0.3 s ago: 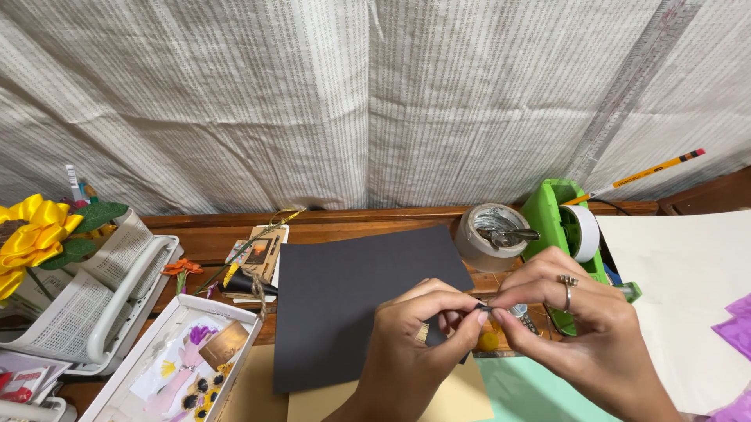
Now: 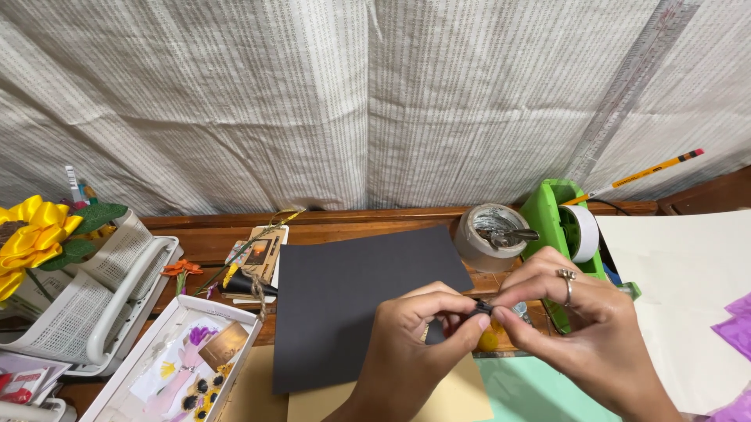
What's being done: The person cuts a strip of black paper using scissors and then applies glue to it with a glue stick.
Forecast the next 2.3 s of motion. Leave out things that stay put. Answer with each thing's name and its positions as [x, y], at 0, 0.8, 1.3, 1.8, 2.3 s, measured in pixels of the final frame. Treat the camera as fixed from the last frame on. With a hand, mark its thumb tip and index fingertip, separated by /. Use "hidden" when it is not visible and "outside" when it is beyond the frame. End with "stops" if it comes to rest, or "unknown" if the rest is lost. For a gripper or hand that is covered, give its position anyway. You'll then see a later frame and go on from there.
left hand: [484, 320]/[482, 322] [478, 310]/[481, 311] [481, 314]/[486, 303] [474, 305]/[480, 303] [483, 321]/[481, 323]
right hand: [494, 314]/[498, 312] [480, 310]/[493, 306] [488, 326]/[493, 311] [493, 315]/[487, 297] [496, 310]/[497, 309]

